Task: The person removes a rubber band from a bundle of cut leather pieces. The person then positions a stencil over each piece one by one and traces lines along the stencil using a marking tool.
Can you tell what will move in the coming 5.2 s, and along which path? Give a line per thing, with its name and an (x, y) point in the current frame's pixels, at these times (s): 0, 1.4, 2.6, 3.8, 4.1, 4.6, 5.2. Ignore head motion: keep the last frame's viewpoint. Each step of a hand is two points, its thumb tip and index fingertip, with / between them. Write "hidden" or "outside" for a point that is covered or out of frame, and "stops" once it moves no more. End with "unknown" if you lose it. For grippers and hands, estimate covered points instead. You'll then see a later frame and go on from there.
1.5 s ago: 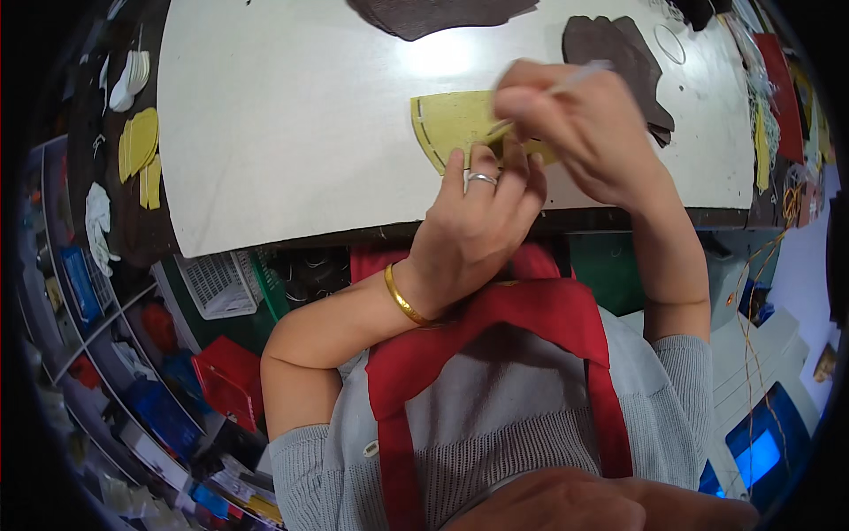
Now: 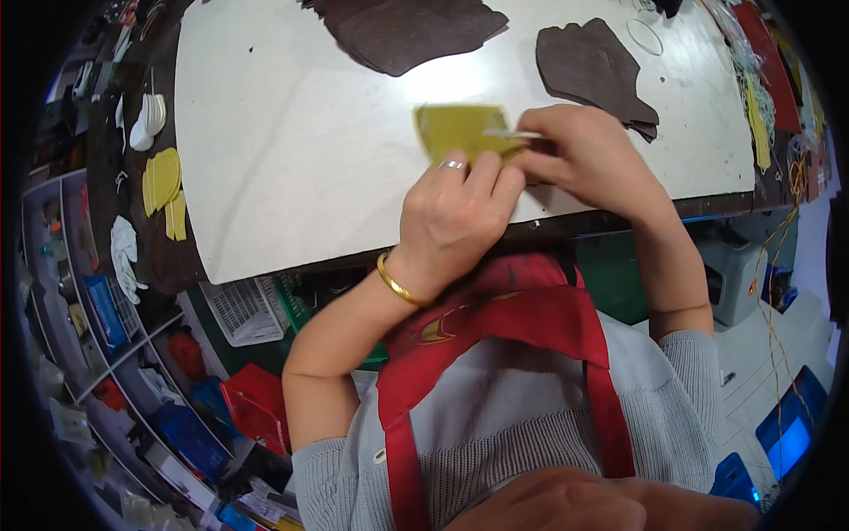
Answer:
yellow stencil: (467, 133) (463, 151) (451, 156) (549, 82) (513, 102) (448, 157) (450, 156)
white marking pen: (515, 134) (565, 152) (422, 101) (599, 79) (606, 103) (507, 159) (573, 122)
brown leather piece: (464, 139) (584, 75) (584, 75) hidden hidden hidden hidden
brown leather piece: (411, 29) hidden hidden (564, 114) (570, 68) stops
brown leather piece: hidden hidden hidden (395, 41) (444, 157) (453, 196) hidden
left hand: (494, 179)/(503, 165) (458, 203)/(482, 168) (510, 210)/(505, 174) (461, 124)/(465, 102) (444, 201)/(457, 182) (427, 210)/(441, 184) (461, 214)/(488, 177)
right hand: (522, 153)/(538, 140) (546, 156)/(554, 139) (406, 123)/(410, 110) (578, 114)/(578, 104) (582, 113)/(571, 102) (497, 162)/(504, 150) (545, 124)/(548, 112)

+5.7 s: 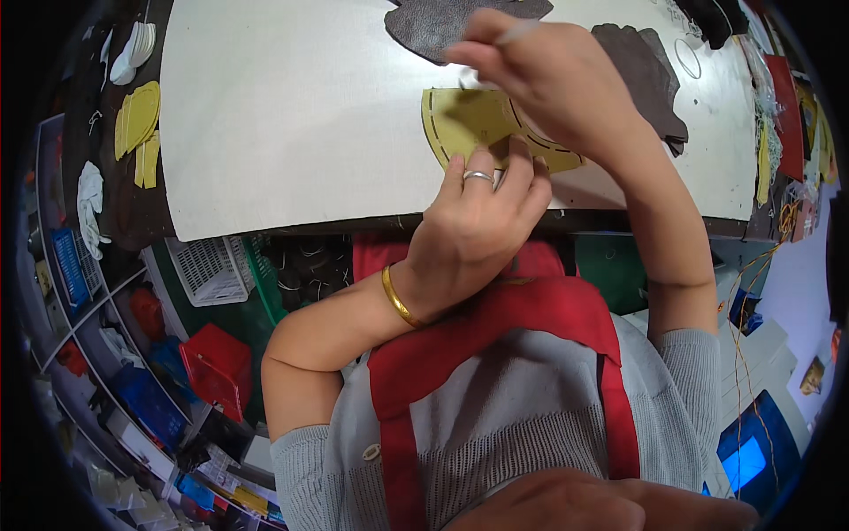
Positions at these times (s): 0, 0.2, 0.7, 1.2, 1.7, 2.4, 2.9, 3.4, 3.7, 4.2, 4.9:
yellow stencil: (478, 126) (478, 127) (484, 126) (632, 63) (487, 131) (486, 131) (475, 133) (479, 132) (477, 132) (485, 125) (503, 113)
white marking pen: (504, 40) (571, 102) (651, 103) (609, 124) (571, 143) (618, 139) (484, 48) (553, 51) (590, 139) (555, 127) (604, 122)
brown leather piece: (435, 27) (435, 27) (435, 27) (463, 50) (492, 173) hidden hidden hidden hidden hidden (635, 63)
brown leather piece: hidden hidden hidden hidden hidden hidden hidden hidden hidden outside (477, 150)
left hand: (516, 199)/(527, 161) (517, 195)/(535, 160) (512, 186)/(540, 157) (472, 111)/(471, 94) (456, 183)/(470, 161) (479, 191)/(518, 158) (526, 206)/(527, 173) (523, 198)/(538, 167) (524, 198)/(534, 168) (501, 181)/(521, 160) (455, 185)/(467, 162)
right hand: (458, 61)/(475, 54) (532, 96)/(544, 97) (601, 124)/(596, 127) (690, 101)/(683, 97) (543, 139)/(543, 131) (596, 133)/(594, 115) (443, 81)/(460, 66) (495, 62)/(501, 64) (542, 126)/(563, 127) (555, 133)/(563, 126) (579, 124)/(572, 116)

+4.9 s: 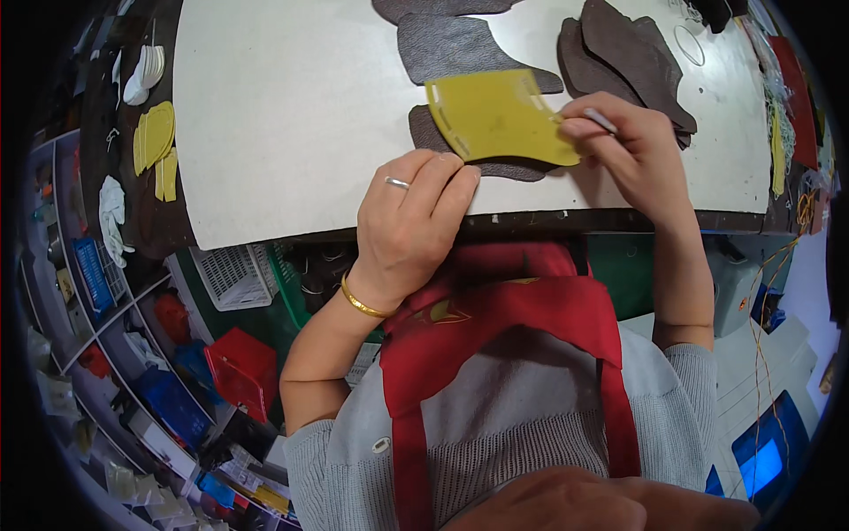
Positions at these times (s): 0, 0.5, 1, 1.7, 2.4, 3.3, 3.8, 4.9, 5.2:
yellow stencil: (497, 118) (470, 137) (472, 132) (465, 136) (467, 133) (466, 132) (530, 83) (475, 136) (478, 135)
white marking pen: (600, 119) (548, 136) (616, 128) (539, 63) (644, 149) (654, 145) (620, 129) (595, 139) (619, 131)
brown leather piece: (471, 157) (490, 176) hidden hidden hidden hidden (544, 128) (622, 58) (622, 58)
brown leather piece: (454, 48) (454, 48) (454, 48) (454, 48) (454, 48) (454, 48) (454, 48) (494, 181) hidden
left hand: (456, 192)/(464, 169) (448, 188)/(467, 162) (470, 195)/(504, 158) (517, 205)/(529, 167) (510, 198)/(543, 168) (510, 187)/(543, 159) (491, 148)/(503, 122) (447, 191)/(480, 155) (466, 195)/(507, 160)
right hand: (574, 123)/(568, 115) (541, 142)/(543, 132) (582, 122)/(586, 109) (473, 83)/(476, 78) (604, 135)/(611, 142) (600, 137)/(600, 138) (599, 122)/(600, 110) (565, 151)/(570, 141) (590, 124)/(598, 114)

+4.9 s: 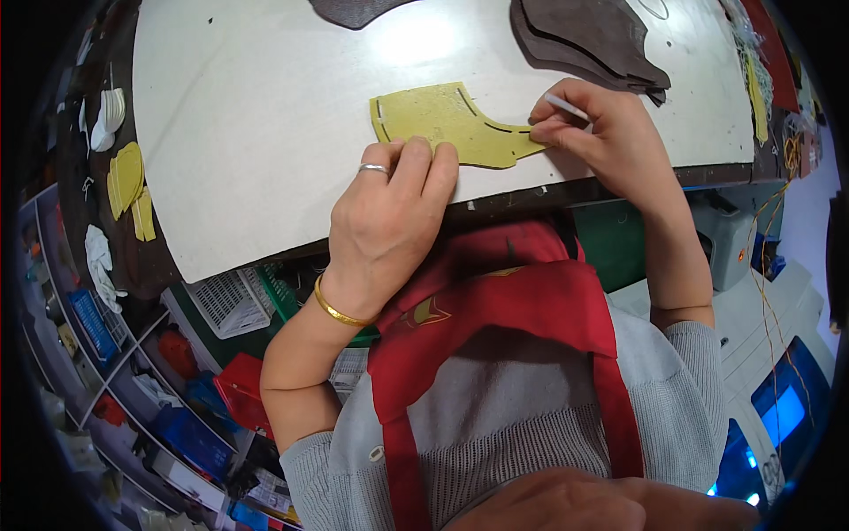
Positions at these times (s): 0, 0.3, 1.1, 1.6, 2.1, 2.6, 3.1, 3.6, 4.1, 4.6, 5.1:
yellow stencil: (440, 122) (444, 121) (436, 123) (431, 124) (438, 110) (562, 6) (564, 13) (457, 133) (455, 130) (455, 127) (448, 127)
white marking pen: (566, 108) (590, 96) (518, 41) (607, 142) (495, 110) (666, 61) (683, 95) (553, 126) (568, 101) (574, 114) (563, 125)
brown leather piece: (467, 166) hidden hidden hidden (510, 161) (580, 30) stops
brown leather piece: hidden hidden hidden hidden outside (424, 103) (461, 138) (475, 177) hidden hidden hidden
left hand: (420, 184)/(448, 141) (440, 184)/(477, 142) (491, 188)/(504, 145) (487, 182)/(504, 147) (468, 164)/(480, 142) (406, 149)/(407, 119) (445, 188)/(450, 172) (448, 200)/(452, 180) (451, 194)/(481, 153) (479, 189)/(506, 148) (495, 181)/(509, 145)
right hand: (537, 124)/(541, 114) (559, 92)/(566, 81) (465, 64)/(457, 64) (549, 137)/(571, 138) (507, 123)/(523, 105) (627, 49)/(618, 42) (627, 65)/(611, 54) (528, 127)/(525, 122) (549, 123)/(545, 112) (558, 124)/(557, 107) (563, 134)/(559, 113)

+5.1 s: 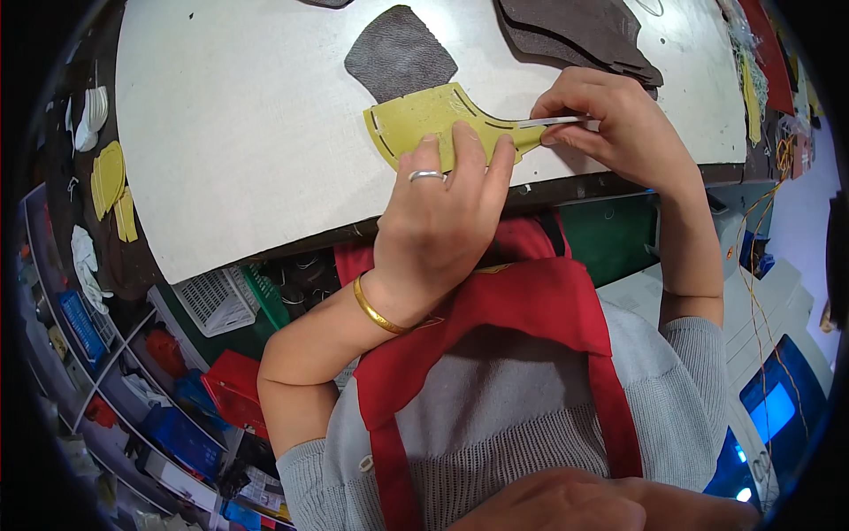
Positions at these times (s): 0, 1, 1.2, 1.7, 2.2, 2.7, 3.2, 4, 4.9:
yellow stencil: (431, 122) (432, 123) (429, 125) (437, 122) (571, 12) (424, 118) (421, 124) (418, 114) (417, 115)
white marking pen: (552, 122) (553, 51) (535, 67) (623, 88) (639, 29) (528, 116) (534, 118) (530, 58) (555, 98)
brown leather piece: hidden hidden hidden hidden (569, 48) (578, 9) stops
brown leather piece: (399, 56) (399, 56) (399, 56) (399, 56) (408, 79) (443, 166) hidden hidden hidden
left hand: (479, 179)/(494, 142) (491, 179)/(503, 136) (495, 178)/(497, 145) (473, 170)/(505, 131) (381, 122)/(409, 98) (399, 178)/(403, 160) (395, 183)/(422, 149) (475, 184)/(474, 134) (488, 170)/(499, 140)
right hand: (551, 132)/(548, 110) (504, 60)/(489, 63) (491, 74)/(494, 76) (566, 95)/(562, 93) (641, 26)/(634, 23) (489, 114)/(488, 111) (507, 137)/(505, 124) (459, 93)/(455, 77) (504, 95)/(525, 89)

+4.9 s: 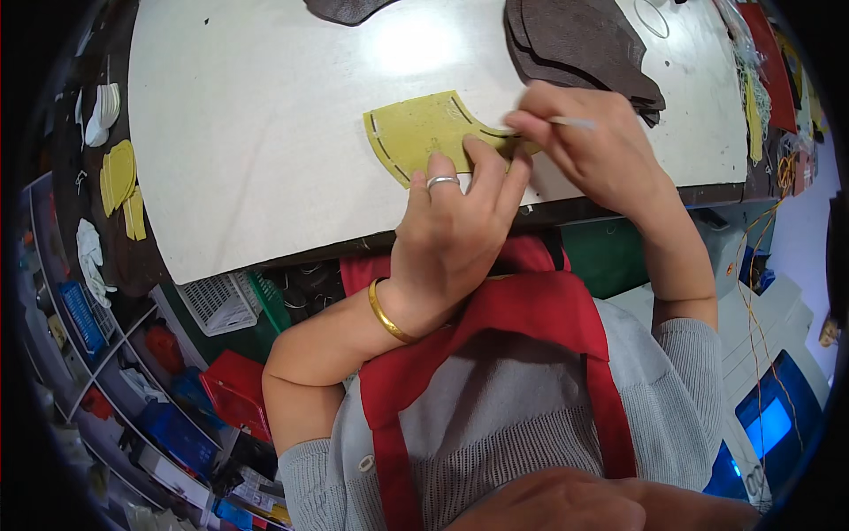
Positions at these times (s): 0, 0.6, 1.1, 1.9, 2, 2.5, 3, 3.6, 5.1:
yellow stencil: (427, 133) (444, 108) (513, 66) (425, 142) (424, 139) (407, 142) (422, 142) (416, 141) (433, 137)
white marking pen: (560, 122) (511, 129) (633, 112) (543, 134) (540, 149) (507, 87) (518, 62) (593, 159) (517, 103)
brown leather piece: hidden outside (427, 143) (453, 187) hidden hidden hidden hidden (583, 38)
brown leather piece: hidden hidden (378, 48) (378, 48) (378, 48) (378, 48) (378, 48) (378, 48) (456, 172)
left hand: (494, 189)/(505, 160) (467, 156)/(480, 136) (410, 187)/(418, 164) (401, 201)/(427, 162) (404, 203)/(440, 162) (463, 215)/(467, 171) (479, 209)/(479, 173) (457, 200)/(497, 168) (423, 199)/(436, 166)
right hand: (512, 118)/(532, 112) (529, 128)/(538, 116) (601, 93)/(590, 85) (517, 145)/(518, 134) (520, 153)/(526, 140) (435, 149)/(436, 128) (440, 87)/(448, 93) (551, 140)/(566, 147) (509, 114)/(507, 102)

